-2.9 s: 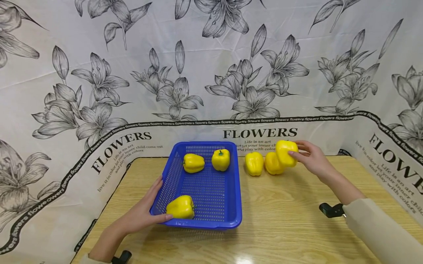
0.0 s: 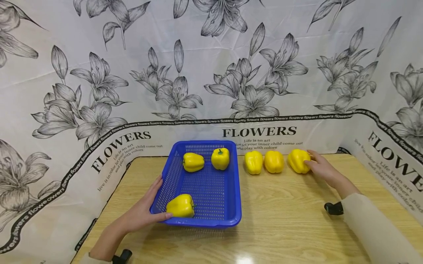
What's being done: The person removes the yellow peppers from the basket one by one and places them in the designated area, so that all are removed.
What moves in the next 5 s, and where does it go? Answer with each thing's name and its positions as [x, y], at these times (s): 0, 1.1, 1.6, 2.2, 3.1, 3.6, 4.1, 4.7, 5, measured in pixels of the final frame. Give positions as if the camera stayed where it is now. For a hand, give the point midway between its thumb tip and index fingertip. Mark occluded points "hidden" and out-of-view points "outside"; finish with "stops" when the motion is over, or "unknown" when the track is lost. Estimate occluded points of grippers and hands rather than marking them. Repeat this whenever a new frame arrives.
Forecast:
right hand: [312, 154] [298, 155] [277, 162] [244, 178] [208, 196] [198, 199] [193, 201] [191, 204] [190, 206]

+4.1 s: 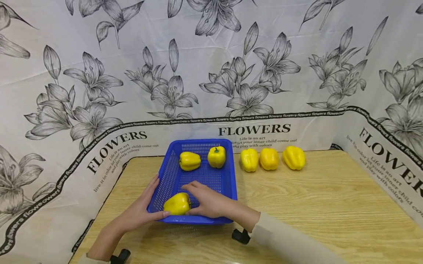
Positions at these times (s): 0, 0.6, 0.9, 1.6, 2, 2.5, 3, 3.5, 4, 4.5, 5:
yellow bell pepper: [177, 205] [177, 205] [177, 205] [183, 196] [189, 195] [201, 188] [214, 181] [230, 171] [243, 168] [251, 172] [254, 180]
right hand: [190, 199] [188, 202] [187, 204] [188, 194] [196, 190] [206, 179] [218, 171] [234, 162] [249, 159] [256, 164] [257, 173]

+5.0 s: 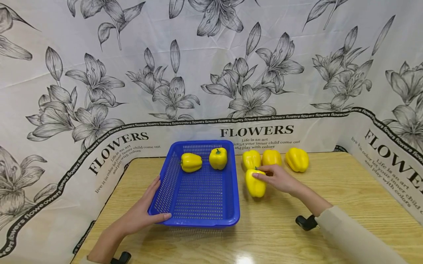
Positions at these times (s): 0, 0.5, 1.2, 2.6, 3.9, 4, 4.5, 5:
right hand: [259, 175] [262, 181] [262, 180] [269, 171] [225, 157] [225, 156] [223, 154] [219, 154]

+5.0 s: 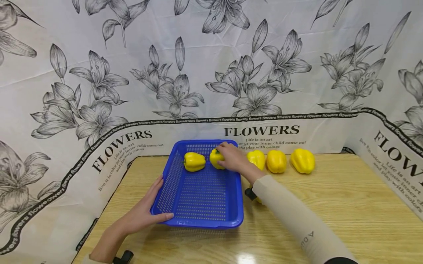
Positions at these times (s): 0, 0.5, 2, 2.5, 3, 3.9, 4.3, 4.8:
yellow bell pepper: [218, 159] [217, 159] [222, 148] [230, 151] [241, 154] [266, 164] [279, 170] [285, 182]
right hand: [223, 154] [221, 154] [233, 137] [240, 140] [250, 143] [273, 152] [286, 158] [290, 169]

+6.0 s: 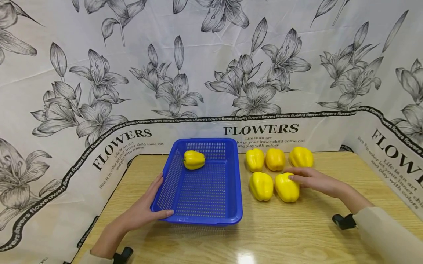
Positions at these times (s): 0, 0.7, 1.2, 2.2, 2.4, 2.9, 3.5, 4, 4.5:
right hand: [293, 174] [300, 169] [289, 160] [238, 152] [225, 152] [205, 153] [196, 160] stops

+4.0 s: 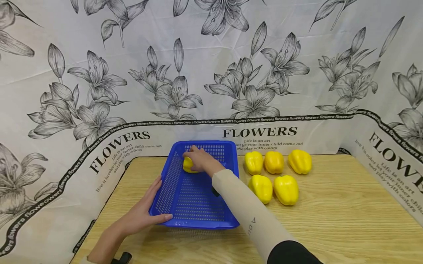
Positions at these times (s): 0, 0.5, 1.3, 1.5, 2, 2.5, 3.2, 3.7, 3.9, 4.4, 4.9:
yellow bell pepper: [192, 164] [191, 165] [194, 158] [196, 157] [204, 157] [211, 163] [227, 166] [245, 166] [256, 165] [285, 165] [308, 166]
right hand: [193, 162] [193, 160] [202, 150] [205, 148] [214, 147] [220, 153] [235, 158] [254, 158] [263, 157] [292, 156] [316, 158]

